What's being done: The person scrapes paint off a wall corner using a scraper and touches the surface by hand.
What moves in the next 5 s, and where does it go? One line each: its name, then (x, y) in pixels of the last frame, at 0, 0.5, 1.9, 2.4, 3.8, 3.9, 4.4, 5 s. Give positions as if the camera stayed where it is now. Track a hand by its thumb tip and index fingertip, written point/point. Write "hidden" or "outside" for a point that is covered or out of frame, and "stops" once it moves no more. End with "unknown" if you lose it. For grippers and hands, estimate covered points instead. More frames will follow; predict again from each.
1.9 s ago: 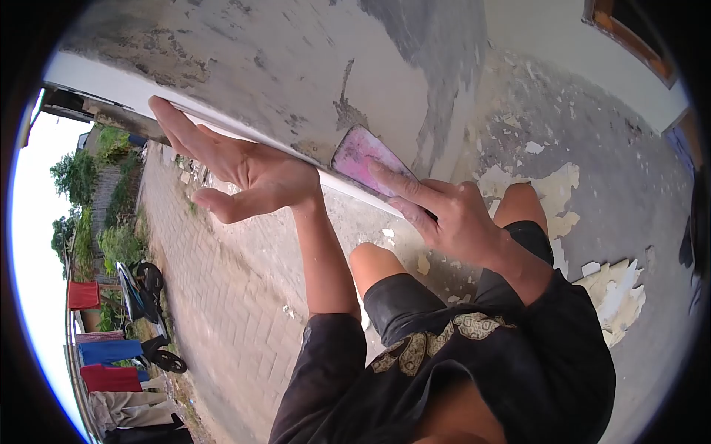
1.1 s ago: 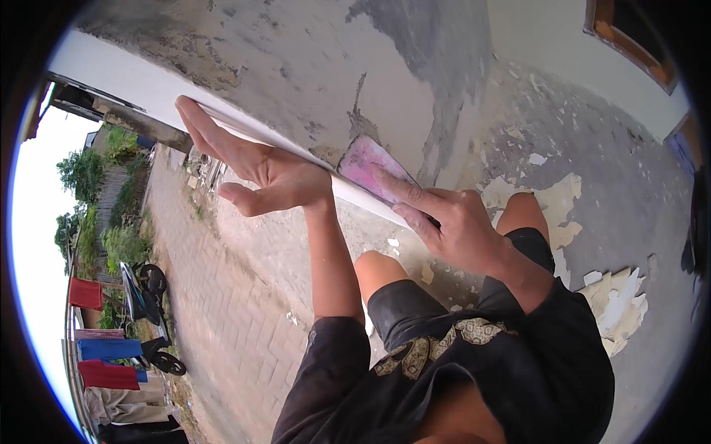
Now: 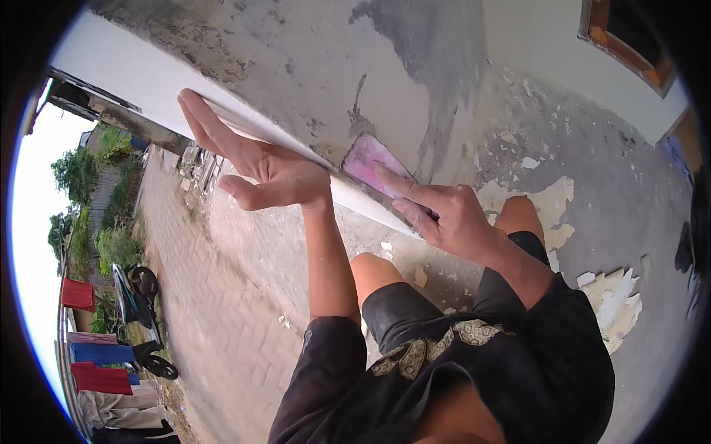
paint scraper with pink-stained blade and black handle: (384, 174) (381, 173) (381, 179) (394, 182) (408, 179) (399, 186) (397, 202) (381, 213)
left hand: (210, 185)/(190, 89) (213, 183)/(192, 90) (212, 205)/(168, 145) (211, 197)/(168, 141) (246, 167)/(225, 127) (252, 175)/(234, 147) (349, 213)/(341, 185) (352, 191)/(340, 194)
right hand: (400, 200)/(380, 165) (397, 198)/(377, 161) (401, 210)/(381, 174) (412, 211)/(395, 180) (426, 203)/(396, 177) (419, 211)/(391, 185) (390, 226)/(390, 187) (371, 221)/(376, 192)

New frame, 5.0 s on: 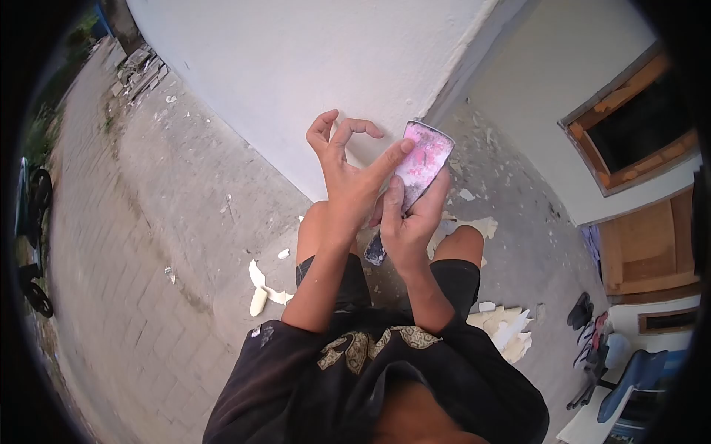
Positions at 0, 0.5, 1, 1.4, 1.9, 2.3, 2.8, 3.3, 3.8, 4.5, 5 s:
paint scraper with pink-stained blade and black handle: (416, 175) (416, 171) (416, 166) (414, 167) (414, 167) (418, 160) (417, 157) (421, 160) (427, 159) (429, 152) (421, 157)
left hand: (399, 142)/(376, 139) (405, 135)/(407, 159) (406, 126)/(408, 150) (407, 127)/(409, 150) (409, 125)/(409, 153) (408, 126)/(412, 145) (409, 127)/(412, 143) (412, 128)/(411, 152) (416, 128)/(412, 156) (416, 119)/(413, 150) (423, 126)/(414, 135)
right hand: (401, 179)/(414, 154) (406, 175)/(394, 159) (409, 166)/(395, 156) (410, 166)/(396, 148) (410, 162)/(397, 146) (414, 158)/(406, 134) (413, 153)/(407, 135) (421, 159)/(402, 151) (428, 155)/(407, 139) (431, 147)/(411, 131) (423, 153)/(399, 148)

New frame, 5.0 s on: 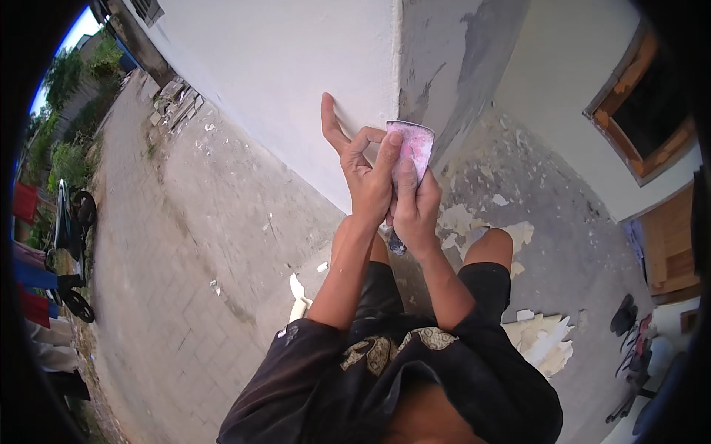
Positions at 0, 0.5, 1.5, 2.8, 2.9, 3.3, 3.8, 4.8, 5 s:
paint scraper with pink-stained blade and black handle: (407, 165) (411, 159) (411, 152) (408, 135) (413, 149) (417, 149) (419, 147) (406, 139) (411, 120)
left hand: (400, 136)/(398, 145) (399, 128)/(400, 140) (341, 139)/(354, 101) (365, 96)/(316, 74) (371, 96)/(320, 71) (374, 97)/(322, 71) (416, 125)/(322, 75) (403, 109)/(320, 77) (402, 99)/(321, 75)
right hand: (406, 161)/(390, 160) (404, 156)/(391, 146) (405, 143)/(389, 144) (400, 130)/(384, 123) (409, 145)/(392, 146) (413, 144)/(396, 156) (412, 143)/(394, 165) (400, 133)/(386, 123) (408, 118)/(390, 108)

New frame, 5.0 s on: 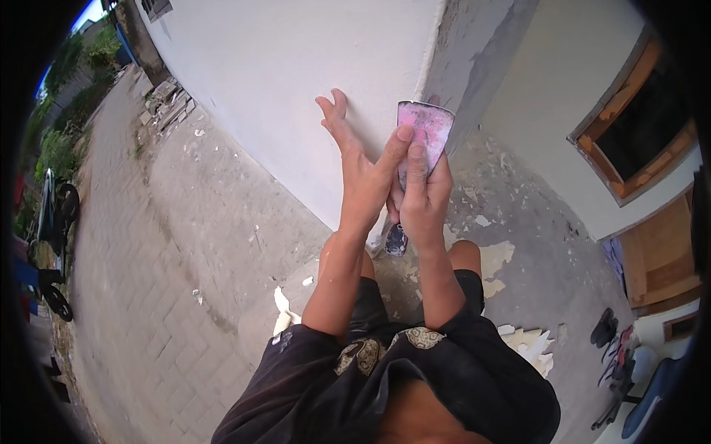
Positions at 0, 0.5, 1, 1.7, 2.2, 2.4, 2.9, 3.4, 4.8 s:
paint scraper with pink-stained blade and black handle: (420, 150) (417, 168) (419, 134) (415, 148) (446, 179) (421, 177) (427, 176) (421, 157) (425, 130)
left hand: (417, 132)/(336, 98) (420, 138)/(332, 96) (415, 115)/(328, 91) (419, 120)/(327, 96) (372, 124)/(333, 95) (391, 133)/(337, 95) (421, 150)/(334, 94) (416, 127)/(314, 94) (410, 100)/(324, 90)
right hand: (419, 149)/(401, 137) (417, 159)/(397, 154) (418, 133)/(399, 125) (415, 141)/(414, 104) (444, 180)/(419, 190) (420, 169)/(401, 185) (422, 167)/(405, 184) (415, 150)/(397, 160) (424, 119)/(397, 118)

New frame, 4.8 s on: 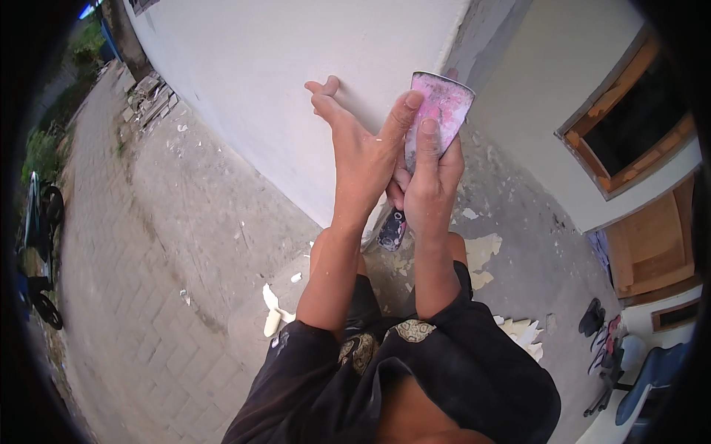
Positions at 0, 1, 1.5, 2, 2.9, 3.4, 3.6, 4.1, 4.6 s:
paint scraper with pink-stained blade and black handle: (432, 129) (441, 127) (415, 168) (423, 136) (417, 143) (415, 147) (414, 161) (422, 129) (417, 158)
left hand: (421, 98)/(323, 84) (423, 118)/(313, 89) (422, 130)/(332, 86) (422, 126)/(332, 93) (413, 112)/(317, 86) (413, 100)/(329, 72) (414, 110)/(324, 71) (428, 82)/(322, 46) (424, 114)/(330, 61)
right hand: (434, 118)/(403, 115) (433, 120)/(405, 127) (410, 159)/(391, 144) (415, 132)/(397, 123) (416, 127)/(400, 112) (411, 135)/(396, 119) (412, 146)/(398, 130) (416, 120)/(396, 105) (413, 141)/(394, 136)

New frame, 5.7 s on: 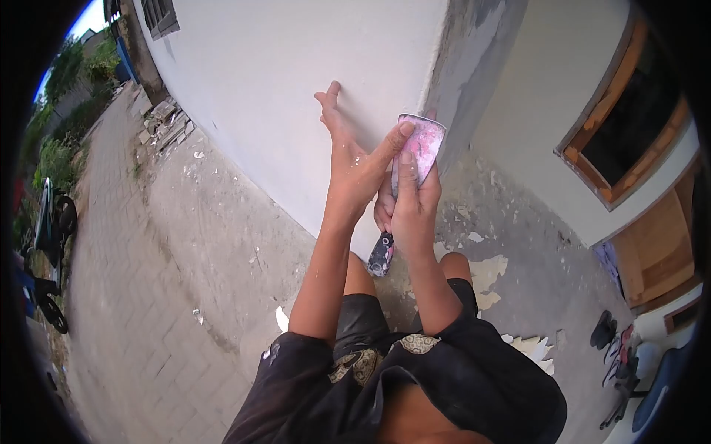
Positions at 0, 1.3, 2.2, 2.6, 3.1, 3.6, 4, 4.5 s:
paint scraper with pink-stained blade and black handle: (414, 162) (422, 150) (422, 137) (420, 147) (452, 243) (423, 267) (429, 275) (428, 226)
right hand: (406, 156)/(391, 146) (414, 140)/(397, 138) (413, 125)/(393, 120) (412, 136)/(396, 129) (455, 228)/(447, 228) (422, 270)/(421, 259) (428, 278)/(438, 256) (427, 241)/(432, 213)

